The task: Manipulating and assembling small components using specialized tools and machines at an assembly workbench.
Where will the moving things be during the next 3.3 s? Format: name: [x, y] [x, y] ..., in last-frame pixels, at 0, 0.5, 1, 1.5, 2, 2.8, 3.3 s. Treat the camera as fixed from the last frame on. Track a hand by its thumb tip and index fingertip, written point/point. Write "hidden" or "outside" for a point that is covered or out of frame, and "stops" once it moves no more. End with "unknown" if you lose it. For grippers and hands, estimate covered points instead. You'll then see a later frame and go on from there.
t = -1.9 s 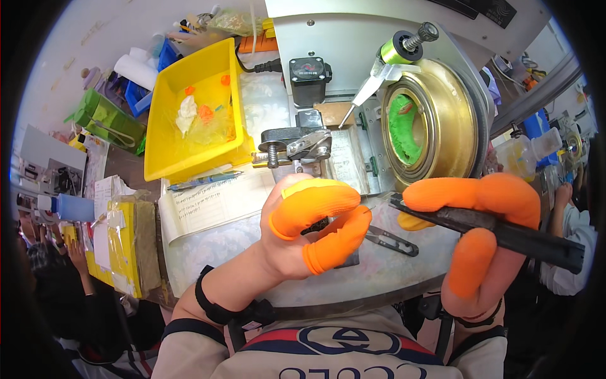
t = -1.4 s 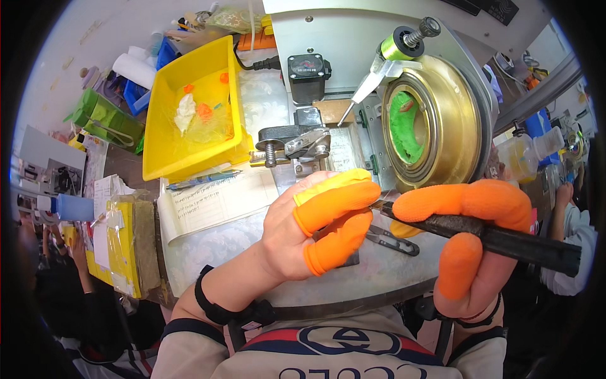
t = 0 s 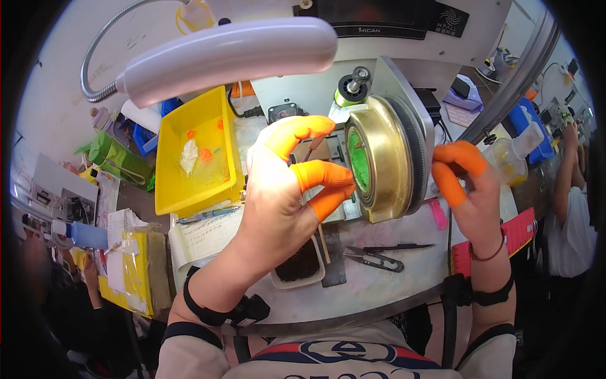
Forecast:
small fishhook with tied line: [354, 182] [381, 207] [408, 235] [404, 247] [400, 254] [386, 258] hidden
left hand: [337, 191]/[341, 177] [354, 170]/[361, 151] [391, 271]/[401, 235] [371, 254]/[388, 238] [378, 286]/[387, 248] [363, 263]/[370, 255] [347, 285]/[362, 293]
right hand: [439, 173]/[440, 155] [390, 164]/[374, 148] [427, 246]/[416, 230] [398, 266]/[400, 248] [402, 259]/[404, 247] [386, 267]/[391, 250] [395, 265]/[419, 225]

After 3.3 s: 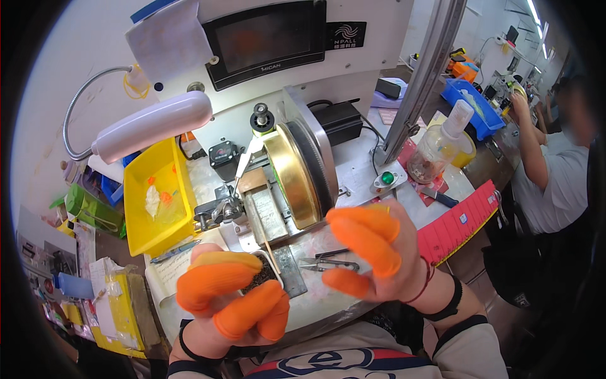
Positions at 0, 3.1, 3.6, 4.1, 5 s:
left hand: [283, 288]/[285, 288] [201, 181]/[184, 180] [206, 193]/[189, 185] [216, 187]/[199, 177] [210, 217]/[195, 205]

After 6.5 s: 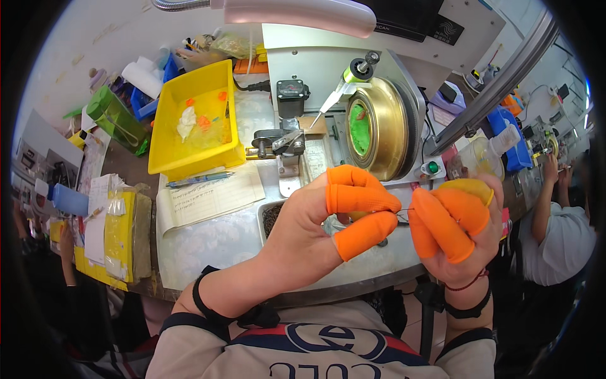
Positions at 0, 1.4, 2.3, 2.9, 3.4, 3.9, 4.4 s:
small fishhook with tied line: [402, 217] [389, 226] [381, 248] hidden hidden [490, 239] [489, 242]
left hand: [376, 229]/[389, 214] [365, 236]/[384, 222] [355, 260]/[388, 256] [490, 271]/[526, 248] [489, 243]/[500, 236] [481, 237]/[491, 230] [481, 245]/[489, 235]
right hand: [423, 219]/[418, 193] [392, 230]/[385, 232] [396, 271]/[406, 259] [564, 287]/[571, 278] [514, 286]/[519, 284] [492, 242]/[492, 242] [488, 248]/[490, 244]

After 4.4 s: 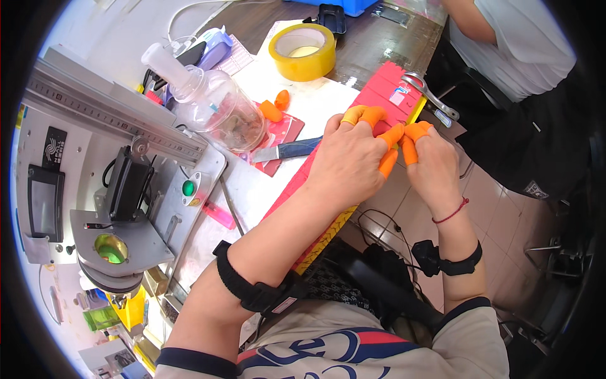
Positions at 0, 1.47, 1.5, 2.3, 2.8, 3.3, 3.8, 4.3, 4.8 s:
small dark fishhook: hidden hidden hidden [161, 320] [158, 325] [146, 329] [120, 318] [98, 305] [101, 315]
left hand: [385, 158]/[389, 129] [163, 330]/[146, 321] [166, 330]/[149, 321] [172, 329]/[162, 322] [167, 332]/[160, 326] [152, 335]/[133, 323] [150, 348]/[140, 347] [102, 308]/[95, 306] [105, 318]/[98, 313]
right hand: [407, 143]/[407, 134] [182, 321]/[171, 316] [180, 318]/[171, 313] [163, 323]/[157, 320] [163, 329]/[152, 322] [147, 329]/[138, 325] [169, 351]/[145, 346] [111, 277]/[109, 269] [123, 304]/[117, 298]

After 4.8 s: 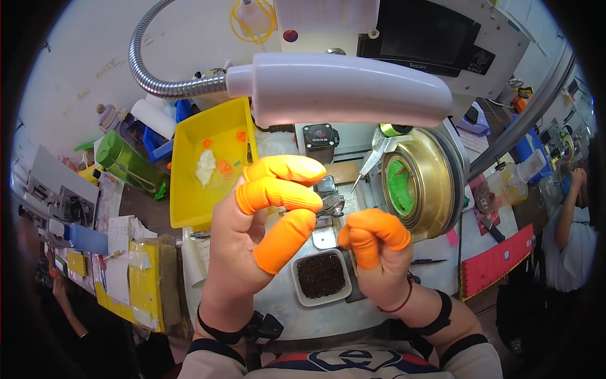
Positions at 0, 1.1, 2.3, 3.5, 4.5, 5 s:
small dark fishhook: [317, 212] [351, 198] [346, 194] [342, 197] [339, 192] hidden
left hand: [314, 222]/[312, 203] [338, 206]/[341, 190] [328, 199]/[335, 190] [326, 195]/[335, 191] unknown
right hand: [358, 230]/[354, 213] [351, 202]/[349, 194] [347, 198]/[343, 194] [348, 197]/[344, 191] [343, 201]/[343, 183] [299, 218]/[313, 171]

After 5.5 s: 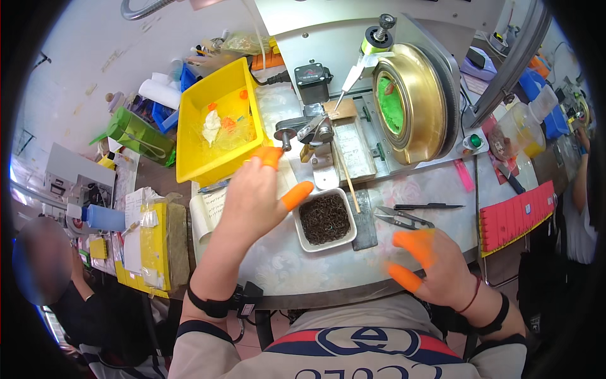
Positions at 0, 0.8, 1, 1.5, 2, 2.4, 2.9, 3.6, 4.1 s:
small fishhook with tied line: hidden hidden hidden hidden [523, 236] [517, 231] [519, 231] [485, 270] hidden
left hand: [303, 183]/[279, 156] [289, 124]/[299, 137] [278, 103]/[296, 126] [223, 192]/[221, 154] [476, 263]/[511, 237] [488, 249]/[509, 236] unknown
right hand: [396, 270]/[397, 238] [420, 258]/[420, 253] [422, 262]/[420, 257] [468, 272]/[471, 265] [524, 243]/[526, 238] [519, 235]/[516, 229] [520, 236]/[522, 232] [478, 279]/[493, 266] unknown

